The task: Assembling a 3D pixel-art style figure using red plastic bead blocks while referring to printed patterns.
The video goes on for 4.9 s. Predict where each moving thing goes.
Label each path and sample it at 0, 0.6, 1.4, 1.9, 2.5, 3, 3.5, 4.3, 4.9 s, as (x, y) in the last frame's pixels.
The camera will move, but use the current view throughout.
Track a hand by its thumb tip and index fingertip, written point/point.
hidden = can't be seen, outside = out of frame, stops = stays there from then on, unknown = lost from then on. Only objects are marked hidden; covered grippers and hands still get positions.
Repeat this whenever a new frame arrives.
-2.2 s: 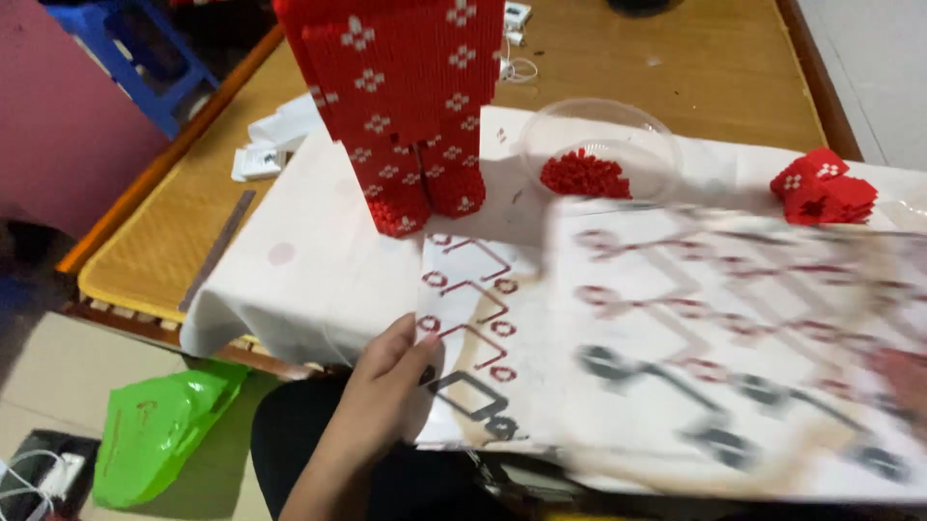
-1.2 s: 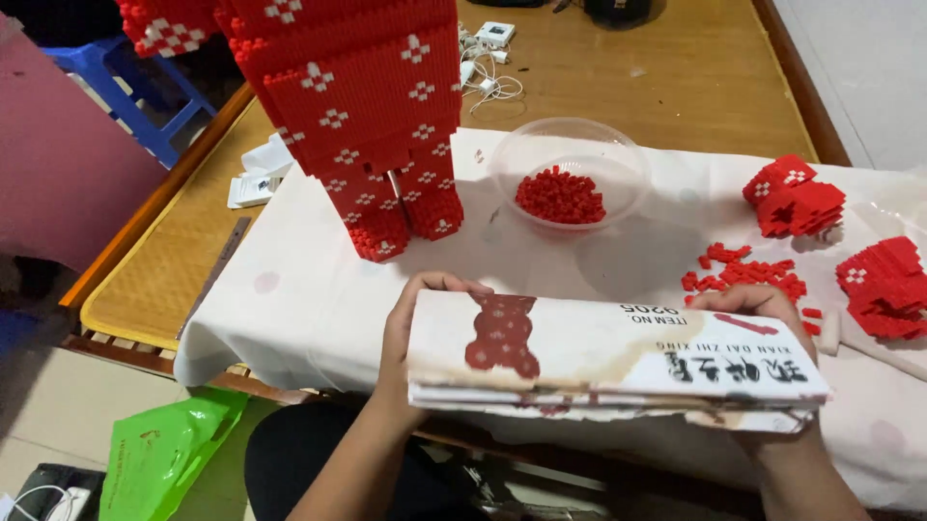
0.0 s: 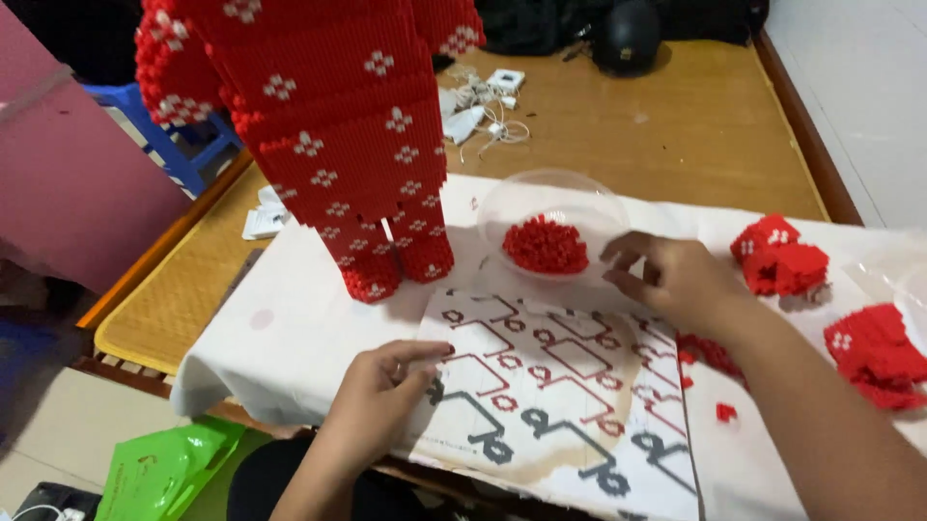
folded paper pattern sheet: (558, 398) (571, 362) (574, 366) (569, 368) (569, 368) (569, 368) (569, 368) (569, 368) (557, 363)
large red block figure: (340, 130) (340, 130) (340, 130) (340, 130) (341, 132) (310, 116) (323, 109) (325, 121) (325, 121)
clear plastic bowl of red beads: (553, 229) (583, 210) (586, 218) (569, 225) (567, 226) (569, 225) (565, 227) (568, 227) (610, 202)
left hand: (436, 363)/(453, 347) (462, 344)/(459, 310) (528, 452)/(552, 379) (350, 234)/(277, 178) (361, 214)/(350, 175) (338, 199)/(322, 163) (348, 195)/(336, 160) (351, 259)/(299, 212) (476, 415)/(492, 400)
right hand: (609, 275)/(606, 262) (644, 254)/(639, 246) (640, 263)/(639, 251) (629, 270)/(627, 261) (628, 272)/(625, 263) (627, 273)/(627, 265) (624, 279)/(622, 269) (624, 272)/(620, 262) (651, 246)/(653, 238)

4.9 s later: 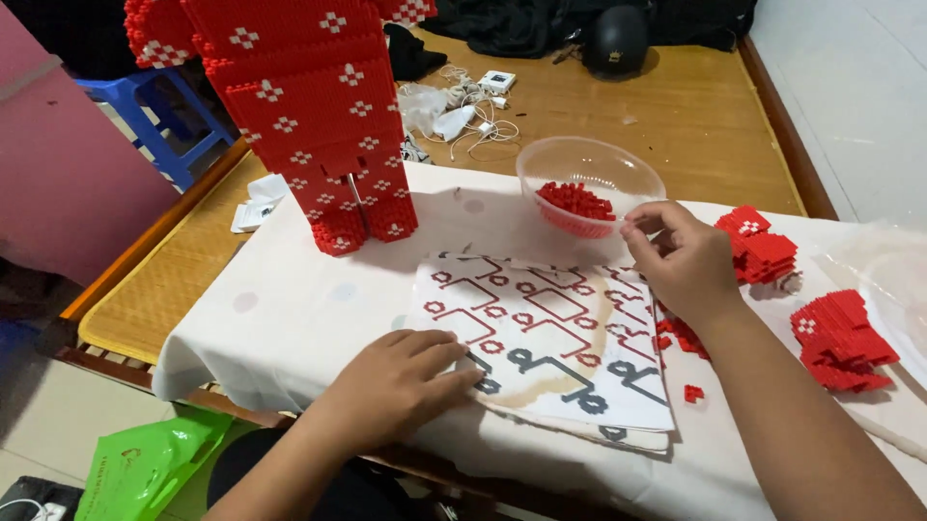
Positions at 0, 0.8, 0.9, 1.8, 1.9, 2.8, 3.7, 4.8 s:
clear plastic bowl of red beads: (588, 188) (569, 210) (566, 204) (567, 188) (575, 200) (594, 214) (582, 210) (597, 216)
left hand: (459, 389)/(475, 375) (558, 249)/(567, 203) (539, 255)/(555, 196) (522, 230)/(529, 240) (533, 260)/(538, 273) (556, 260)/(554, 282) (534, 251)/(547, 263) (534, 270)/(546, 275)
right hand: (627, 230)/(629, 224) (611, 254)/(607, 211) (612, 251)/(610, 206) (652, 234)/(657, 201) (613, 243)/(622, 230) (594, 285)/(593, 280) (591, 255)/(592, 251) (591, 277)/(593, 274)

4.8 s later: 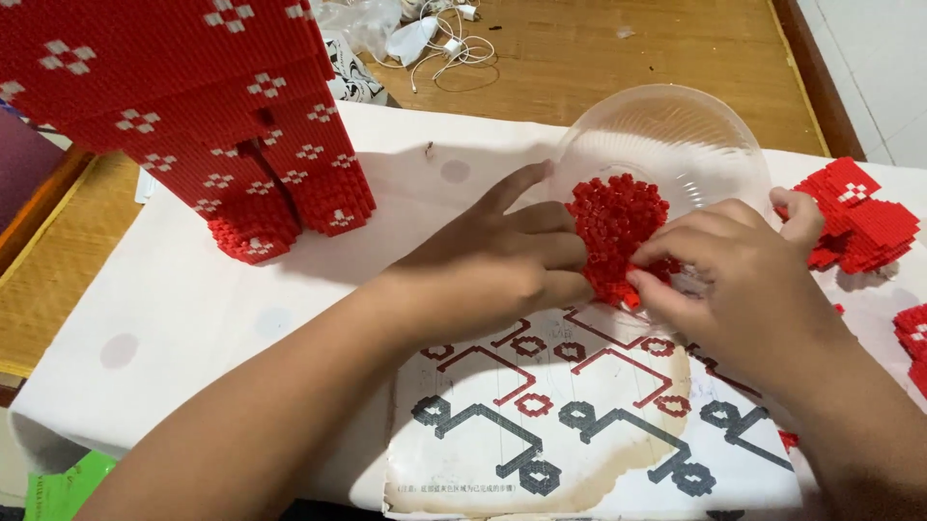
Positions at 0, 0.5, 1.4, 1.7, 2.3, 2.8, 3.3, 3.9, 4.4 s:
clear plastic bowl of red beads: (659, 200) (531, 160) (487, 166) stops
small red block assembly with white flowers: (855, 217) (855, 217) (855, 217) (855, 217) (838, 195) (714, 269) (695, 281) (867, 216) (884, 222)
small red block assembly with white flowers: (914, 344) (914, 344) (914, 344) (914, 344) (914, 344) (914, 344) (914, 344) (914, 344) outside
single red bead block: hidden (647, 296) (632, 282) (610, 306) stops
left hand: (558, 281)/(579, 292) (477, 224)/(461, 236) (563, 302)/(549, 258) (613, 390)/(587, 367) (604, 378)/(583, 361) (653, 425)/(653, 169) (628, 367)/(653, 181) (601, 379)/(615, 352) (597, 381)/(617, 354)
right hand: (636, 282)/(639, 278) (650, 293)/(660, 300) (635, 286)/(623, 274) (610, 318)/(599, 301) (807, 214)/(876, 126) (822, 299)/(718, 164) (731, 320)/(695, 192) (805, 219)/(861, 158) (912, 322)/outside

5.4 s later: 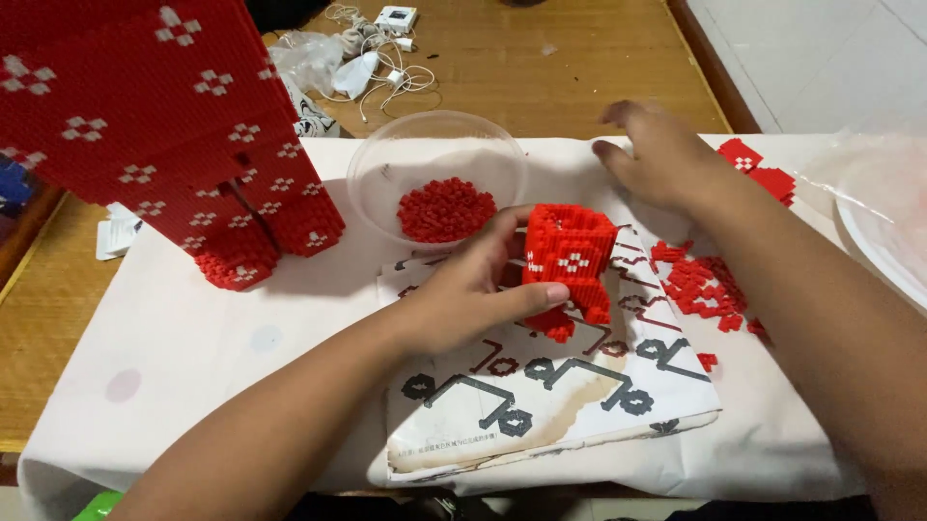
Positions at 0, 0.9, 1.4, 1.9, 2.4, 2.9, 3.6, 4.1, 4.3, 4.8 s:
small red block assembly with white flowers: (568, 266) (546, 250) (553, 286) (547, 292) (551, 293) (547, 297) (449, 190) (443, 160) (432, 160) (408, 187)
left hand: (561, 292)/(565, 226) (550, 282)/(557, 220) (550, 319)/(549, 243) (544, 319)/(545, 241) (545, 323)/(545, 247) (535, 328)/(566, 233) (446, 222)/(427, 81) (466, 187)/(405, 76) (459, 179)/(394, 78) (460, 183)/(404, 100)
right hand: (597, 143)/(602, 120) (630, 149)/(624, 150) (541, 160)/(551, 168) (550, 249)/(559, 230) (547, 250)/(548, 220) (540, 250)/(549, 234) (533, 222)/(525, 205) (568, 231)/(578, 233) (554, 286)/(583, 266) (553, 289)/(573, 273)

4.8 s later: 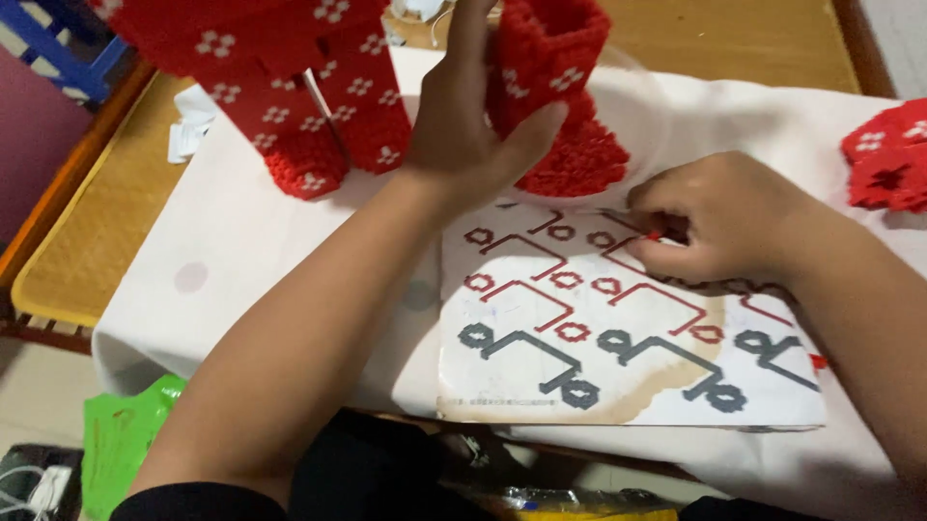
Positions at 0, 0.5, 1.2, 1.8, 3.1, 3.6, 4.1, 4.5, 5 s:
small red block assembly with white flowers: (547, 61) (550, 74) (583, 85) (505, 50) (542, 67) (517, 81) (514, 86) (502, 49) (640, 162)
single red bead block: (653, 234) (650, 251) (645, 275) hidden (599, 252) hidden hidden hidden hidden
left hand: (566, 100)/outside (554, 90)/(535, 43) (569, 122)/(552, 14) (508, 66)/outside (525, 25)/(504, 80) (501, 37)/(490, 97) (494, 31)/(470, 87) (516, 68)/outside (625, 220)/(644, 71)
right hand: (635, 251)/(661, 236) (638, 242)/(660, 241) (652, 296)/(643, 273) (629, 262)/(627, 254) (604, 265)/(606, 260) (596, 280)/(603, 286) (599, 272)/(600, 272) (651, 153)/(651, 155) (657, 144)/(651, 133)

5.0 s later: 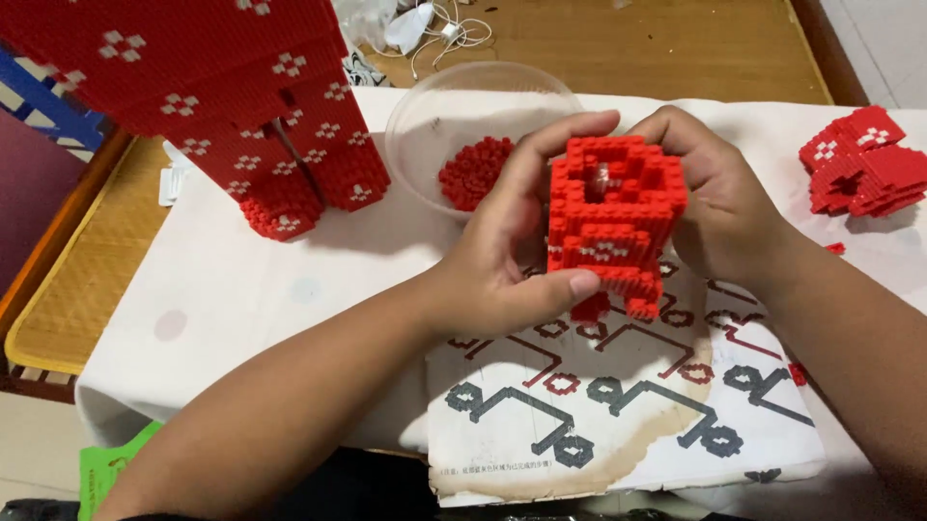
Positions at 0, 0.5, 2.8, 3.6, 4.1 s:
small red block assembly with white flowers: (613, 217) (626, 252) hidden (447, 84) (444, 100)
single red bead block: hidden (668, 146) hidden hidden (613, 146)
left hand: (603, 278)/(608, 125) (626, 290)/(641, 216) unknown
right hand: (630, 184)/(624, 170) (672, 157)/(676, 138) (602, 193)/(592, 197) (603, 152)/(599, 138) (604, 156)/(601, 140)

